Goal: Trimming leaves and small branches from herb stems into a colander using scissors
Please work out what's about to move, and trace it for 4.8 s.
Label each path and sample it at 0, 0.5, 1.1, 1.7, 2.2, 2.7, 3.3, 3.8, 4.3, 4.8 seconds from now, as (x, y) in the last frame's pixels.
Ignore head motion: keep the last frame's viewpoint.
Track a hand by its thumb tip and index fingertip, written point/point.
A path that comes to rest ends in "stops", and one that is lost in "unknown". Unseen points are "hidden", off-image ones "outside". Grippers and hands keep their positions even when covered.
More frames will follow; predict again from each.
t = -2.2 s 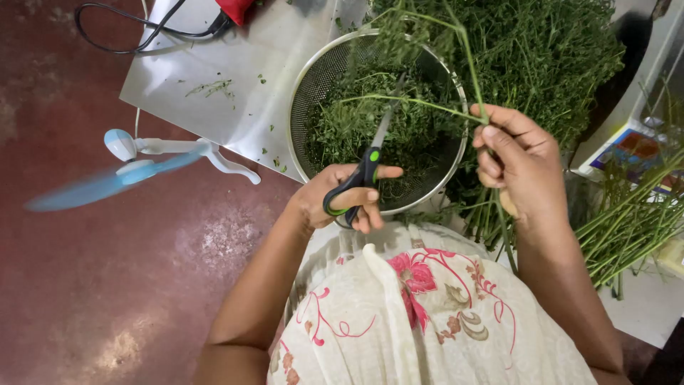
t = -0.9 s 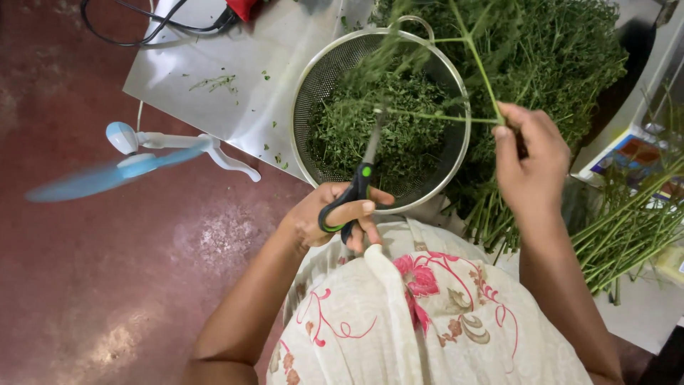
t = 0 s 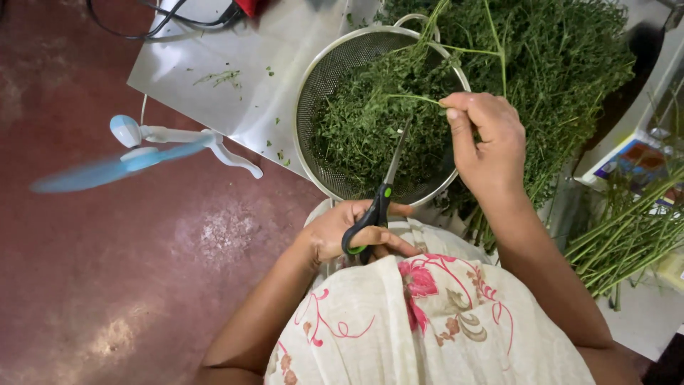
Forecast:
black and green scissors: (386, 194) (395, 183) (392, 169) (379, 170) (377, 154) (353, 156) (365, 171) (420, 201) (412, 183) (404, 176)
branched herb stem: (501, 80) (492, 70) (485, 73) (475, 77) (486, 74) (449, 114) (550, 96) (577, 108) (528, 97) (529, 104)
left hand: (388, 240)/(412, 213) (386, 229)/(428, 206) (390, 209)/(417, 198) (384, 216)/(411, 171) (389, 192)/(407, 167) (370, 193)/(382, 163) (371, 218)/(390, 180) (410, 245)/(441, 201) (409, 233)/(449, 200) (413, 227)/(442, 185)
right hand: (449, 108)/(439, 104) (469, 99)/(452, 107) (464, 104)/(450, 107) (440, 120)/(426, 114) (455, 120)/(443, 114) (454, 167)/(477, 140) (545, 136)/(543, 127) (566, 139)/(570, 128) (501, 124)/(506, 112) (504, 120)/(514, 120)

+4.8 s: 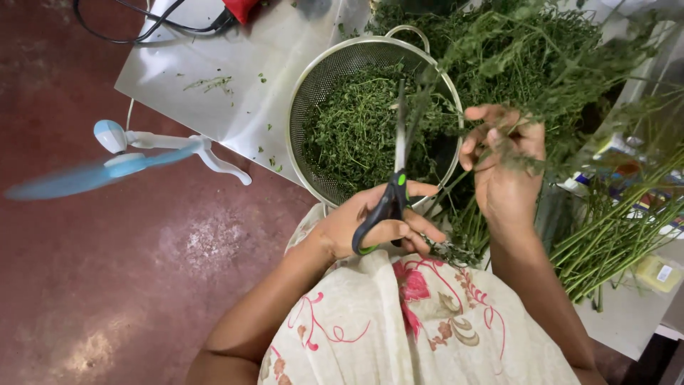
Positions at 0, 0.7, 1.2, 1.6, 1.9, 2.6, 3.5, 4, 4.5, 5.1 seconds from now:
black and green scissors: (400, 181) (405, 191) (406, 193) (407, 184) (418, 199) (399, 191) (405, 158) (403, 157) (425, 188) (409, 145)
branched herb stem: (518, 112) (525, 117) (515, 116) (515, 118) (513, 117) (517, 115) (535, 125) (534, 115) (532, 106) (530, 110)
left hand: (409, 231)/(436, 190) (409, 236)/(442, 216) (394, 226)/(448, 229) (402, 221)/(454, 218) (422, 246)/(454, 228) (392, 229)/(387, 193) (391, 188)/(394, 141) (398, 187)/(398, 170) (430, 233)/(459, 217) (422, 184)/(446, 177)
right hand: (494, 127)/(504, 128) (498, 129)/(502, 129) (467, 135)/(478, 133) (469, 133)/(473, 127) (472, 132)/(485, 127) (477, 131)/(477, 125) (486, 121)/(485, 119) (493, 118)/(486, 116) (508, 113)/(496, 135) (513, 135)/(515, 143)

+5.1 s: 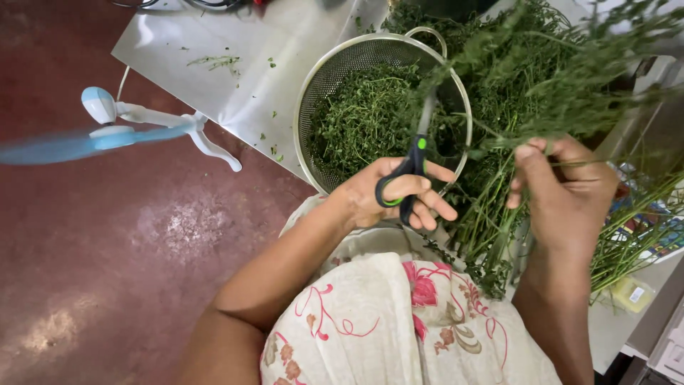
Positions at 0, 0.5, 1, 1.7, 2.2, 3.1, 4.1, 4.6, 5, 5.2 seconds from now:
black and green scissors: (420, 145) (382, 165) (377, 176) (390, 207) (394, 215) (381, 183) (393, 193) (386, 189) (387, 184) (386, 183)
branched herb stem: (545, 123) (579, 115) (510, 97) (534, 126) (500, 118) (486, 111) (479, 113) (477, 119) (472, 117) (478, 117)
left hand: (430, 186)/(454, 182) (392, 210)/(414, 196) (384, 223)/(407, 197) (391, 252)/(416, 243) (375, 259)/(406, 240) (375, 232)/(375, 210) (387, 234)/(389, 186) (380, 229)/(378, 181) (380, 222)/(378, 176) (377, 223)/(375, 175)
right hand: (525, 146)/(526, 154) (574, 109)/(566, 91) (500, 120)/(500, 101) (524, 142)/(516, 139) (484, 142)/(480, 134) (471, 134)/(469, 127) (468, 149)/(461, 136) (462, 151)/(459, 139) (456, 155)/(454, 141) (462, 156)/(460, 141)

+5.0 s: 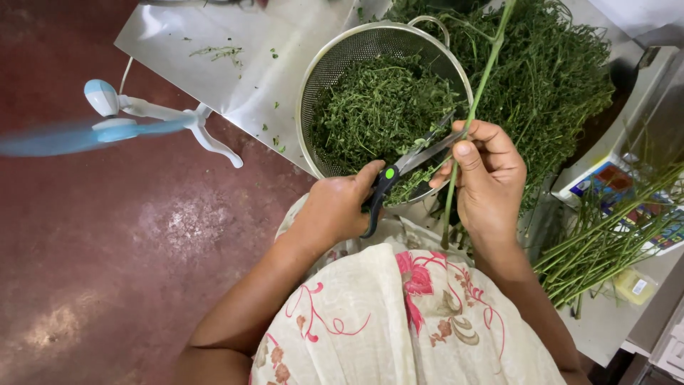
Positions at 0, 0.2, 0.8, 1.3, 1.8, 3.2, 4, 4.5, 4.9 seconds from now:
black and green scissors: (390, 173) (389, 172) (393, 165) (389, 161) (420, 175) (390, 196) (375, 179) (384, 183) (388, 186)
branched herb stem: (476, 103) (482, 102) (473, 104) (509, 111) (499, 120) (518, 109) (499, 107) (488, 105) (508, 105)
left hand: (382, 212)/(381, 165) (379, 213)/(378, 164) (377, 203)/(381, 157) (390, 200)/(399, 173) (416, 226)/(444, 193) (354, 226)/(381, 186) (349, 218)/(375, 208) (358, 212)/(369, 213) (364, 220)/(377, 221)
right hand: (460, 142)/(458, 128) (466, 143)/(464, 128) (458, 149)/(458, 137) (500, 141)/(490, 134) (488, 161)/(479, 155) (498, 120)/(515, 125) (481, 129)/(500, 127) (476, 133)/(490, 127) (491, 129)/(502, 125)

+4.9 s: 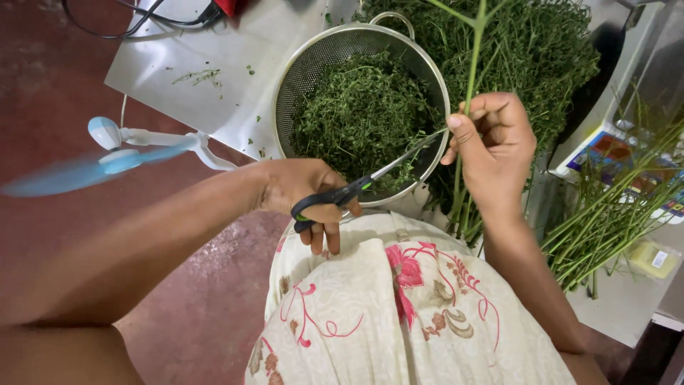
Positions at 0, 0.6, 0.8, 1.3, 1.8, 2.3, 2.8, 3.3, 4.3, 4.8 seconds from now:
black and green scissors: (363, 184) (366, 184) (344, 159) (353, 183) (376, 162) (386, 163) (398, 145) (404, 187) (331, 133) (450, 189)
branched herb stem: (470, 88) (457, 88) (489, 83) (503, 83) (518, 88) (611, 134) (507, 154) (499, 112) (548, 65) (536, 59)
left hand: (341, 219)/(359, 219) (347, 219)/(357, 219) (336, 199)/(349, 194) (346, 229)/(372, 212) (387, 198)/(401, 201) (393, 209)/(417, 183) (418, 190)/(431, 158) (431, 226)/(435, 191) (364, 178)/(375, 138) (464, 247)/(491, 214)
right hand: (457, 114)/(467, 109) (443, 120)/(457, 119) (471, 111)/(484, 108) (482, 95)/(501, 101) (484, 117)/(505, 125) (568, 174)/(575, 176) (530, 204)/(541, 196) (503, 127)/(511, 117) (568, 95)/(572, 79) (544, 89)/(550, 71)

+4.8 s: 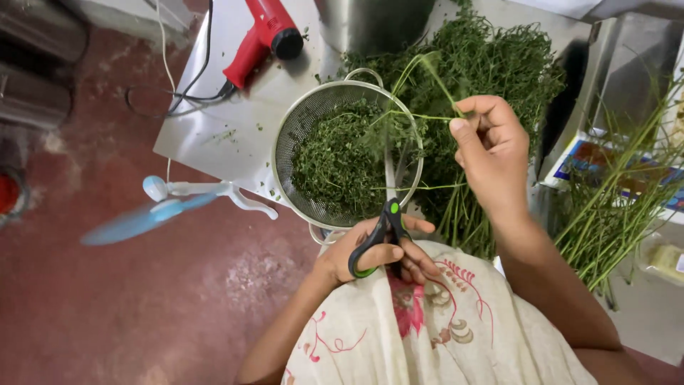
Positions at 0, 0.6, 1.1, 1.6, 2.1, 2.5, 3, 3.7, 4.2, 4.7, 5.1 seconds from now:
black and green scissors: (392, 209) (353, 207) (380, 189) (374, 197) (370, 186) (362, 189) (378, 208) (363, 203) (369, 212) (336, 198) (343, 196)
branched herb stem: (447, 98) (433, 96) (408, 105) (423, 100) (408, 115) (441, 105) (472, 97) (412, 118) (397, 133) (384, 159) (359, 148)
left hand: (404, 255)/(433, 226) (360, 248)/(401, 225) (376, 229)/(419, 214) (378, 229)/(406, 221) (379, 231)/(416, 192) (377, 221)/(397, 208) (389, 246)/(411, 235) (370, 242)/(399, 218) (366, 259)/(417, 224) (341, 239)/(382, 203) (351, 240)/(385, 204)
right hand: (459, 120)/(461, 105) (438, 116)/(428, 111) (412, 130)/(406, 128) (429, 121)/(423, 122) (415, 139)/(410, 138) (439, 138)/(442, 123) (477, 113)/(473, 105) (425, 129)/(425, 122) (405, 148)/(407, 133) (388, 199)/(385, 153) (357, 138)/(363, 148)

